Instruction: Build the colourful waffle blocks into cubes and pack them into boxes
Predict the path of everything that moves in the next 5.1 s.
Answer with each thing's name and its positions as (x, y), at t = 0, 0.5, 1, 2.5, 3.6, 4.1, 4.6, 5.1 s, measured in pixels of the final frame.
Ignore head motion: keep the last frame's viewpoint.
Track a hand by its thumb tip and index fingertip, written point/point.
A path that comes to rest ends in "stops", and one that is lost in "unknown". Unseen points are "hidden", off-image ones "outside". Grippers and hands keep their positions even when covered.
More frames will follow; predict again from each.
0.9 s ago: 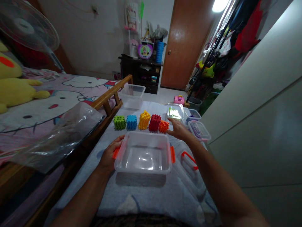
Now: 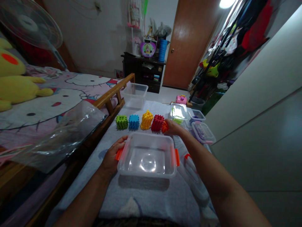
orange waffle block stack: (165, 125) (165, 126) (165, 126) (174, 122) (137, 158) (139, 155) stops
right hand: (165, 133)/(163, 126) (165, 133)/(163, 126) (165, 132)/(164, 125) (172, 127)/(174, 122) (138, 161)/(138, 154) (154, 161)/(150, 158) unknown

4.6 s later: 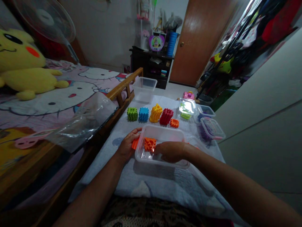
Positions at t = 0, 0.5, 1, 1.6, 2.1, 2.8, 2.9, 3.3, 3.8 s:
orange waffle block stack: (174, 124) (174, 124) (174, 124) (174, 124) (173, 130) (159, 154) (160, 154) (160, 155) hidden

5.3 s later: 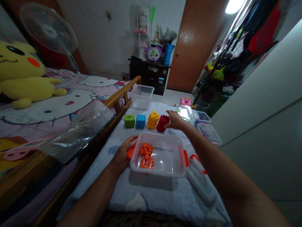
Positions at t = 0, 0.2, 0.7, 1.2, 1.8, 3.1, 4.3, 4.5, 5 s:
red waffle block stack: (165, 119) (164, 119) (164, 118) (161, 142) (156, 153) (157, 155) (156, 152) stops
red waffle block stack: (162, 125) (162, 125) (162, 125) (162, 125) (162, 125) (162, 125) (162, 123) (162, 123) (168, 130)
right hand: (166, 126)/(166, 113) (163, 127)/(164, 117) (164, 124)/(165, 119) (165, 151)/(160, 139) (159, 155)/(158, 152) (169, 163)/(165, 165) (163, 129)/(164, 122) (163, 128)/(164, 122) (168, 140)/(165, 129)

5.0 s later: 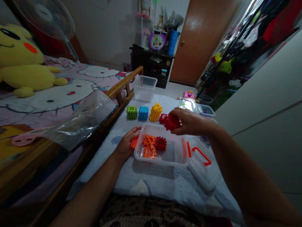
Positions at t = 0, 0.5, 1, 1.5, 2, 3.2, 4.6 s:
red waffle block stack: (172, 122) (163, 150) (161, 152) (161, 153) stops
right hand: (172, 132)/(169, 121) (166, 160)/(165, 149) (165, 162)/(162, 149) (162, 157)/(162, 152) (163, 149)/(160, 148) (163, 125)/(163, 117) (163, 124)/(163, 118)

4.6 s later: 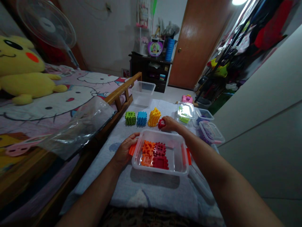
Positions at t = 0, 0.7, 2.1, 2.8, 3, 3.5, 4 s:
red waffle block stack with white window: (162, 124) (172, 142) (165, 155) (168, 160) (168, 160) (166, 159) (169, 162)
right hand: (162, 129)/(162, 123) (174, 151)/(168, 138) (169, 155)/(169, 150) (169, 166)/(170, 153) (172, 154)/(171, 152) (168, 150)/(168, 151) (169, 154)/(168, 156)

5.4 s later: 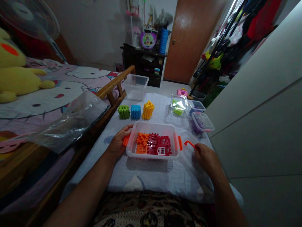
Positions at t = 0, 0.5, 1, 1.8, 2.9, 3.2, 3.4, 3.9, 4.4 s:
clear box with orange latches: (152, 142) (153, 143) (152, 143) (151, 144) (153, 146) (153, 146) (153, 146) (153, 147) (161, 113)
clear lid with orange handle: (194, 156) (203, 156) (179, 140) (151, 139) (155, 140) (154, 141) (155, 141) (155, 141) (163, 99)
left hand: (133, 132)/(135, 126) (133, 133)/(135, 126) (134, 134)/(135, 126) (130, 129)/(136, 126) (136, 137)/(134, 128) (137, 138)/(135, 129) (138, 139)/(136, 128) (133, 136)/(134, 131) (139, 95)/(139, 92)
right hand: (197, 149)/(194, 151) (212, 149)/(210, 152) (189, 134)/(185, 133) (158, 134)/(155, 135) (176, 143)/(179, 129) (173, 144)/(176, 128) (170, 144)/(174, 129) (178, 140)/(176, 138) (188, 108)/(186, 106)

